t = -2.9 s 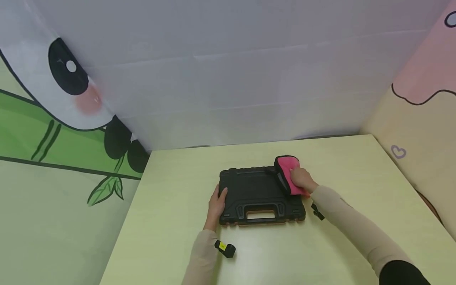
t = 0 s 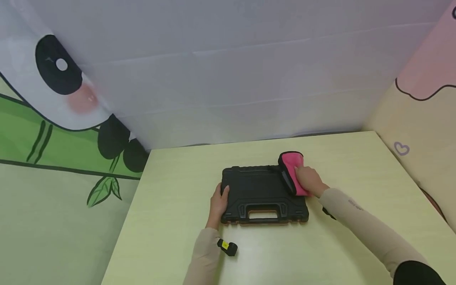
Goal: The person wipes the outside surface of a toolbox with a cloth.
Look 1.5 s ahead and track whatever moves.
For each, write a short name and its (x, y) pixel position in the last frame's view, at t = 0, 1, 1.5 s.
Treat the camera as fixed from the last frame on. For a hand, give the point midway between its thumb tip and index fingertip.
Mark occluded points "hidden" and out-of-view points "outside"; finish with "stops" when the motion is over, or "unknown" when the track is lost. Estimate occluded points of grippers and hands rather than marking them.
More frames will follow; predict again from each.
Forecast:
pink cloth with black edging: (293, 173) (297, 199) (287, 182)
right hand: (290, 173) (295, 192) (267, 182)

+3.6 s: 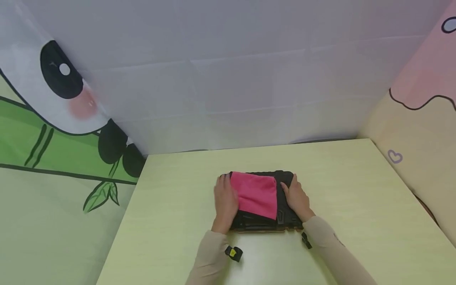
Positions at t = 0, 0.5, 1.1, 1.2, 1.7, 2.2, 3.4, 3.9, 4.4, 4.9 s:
pink cloth with black edging: (253, 195) (242, 196) (229, 198) (225, 199) (225, 196) (223, 189) (224, 183) (224, 199) (225, 207) (223, 184)
right hand: (283, 179) (284, 175) (281, 174) (280, 174) (271, 180) (269, 180) (270, 174) (271, 168) (270, 168) (270, 175)

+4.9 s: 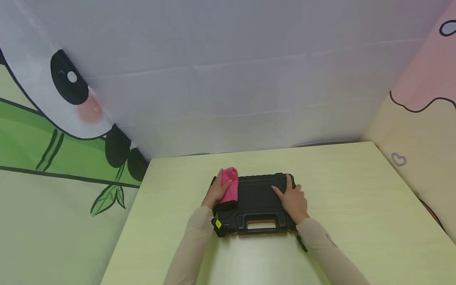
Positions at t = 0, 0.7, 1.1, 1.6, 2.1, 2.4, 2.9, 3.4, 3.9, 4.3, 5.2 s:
pink cloth with black edging: (227, 188) (225, 224) (233, 207) (236, 193) (232, 218) (232, 224) (236, 196) (232, 218) (232, 230) (234, 197) (227, 241)
left hand: (220, 175) (218, 203) (223, 190) (226, 179) (225, 200) (224, 204) (226, 180) (225, 201) (223, 210) (224, 184) (221, 219)
right hand: (274, 180) (275, 179) (280, 177) (286, 185) (282, 180) (282, 180) (287, 191) (292, 198) (290, 199) (290, 200) (288, 203)

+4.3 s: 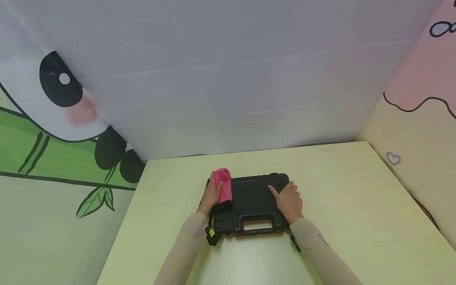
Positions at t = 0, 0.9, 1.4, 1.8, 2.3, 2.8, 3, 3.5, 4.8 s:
pink cloth with black edging: (221, 189) (216, 229) (220, 193) (220, 196) (217, 225) (221, 210) (222, 191) (226, 191) (253, 200)
left hand: (212, 177) (210, 209) (213, 181) (212, 182) (210, 206) (212, 193) (212, 176) (229, 178) (232, 190)

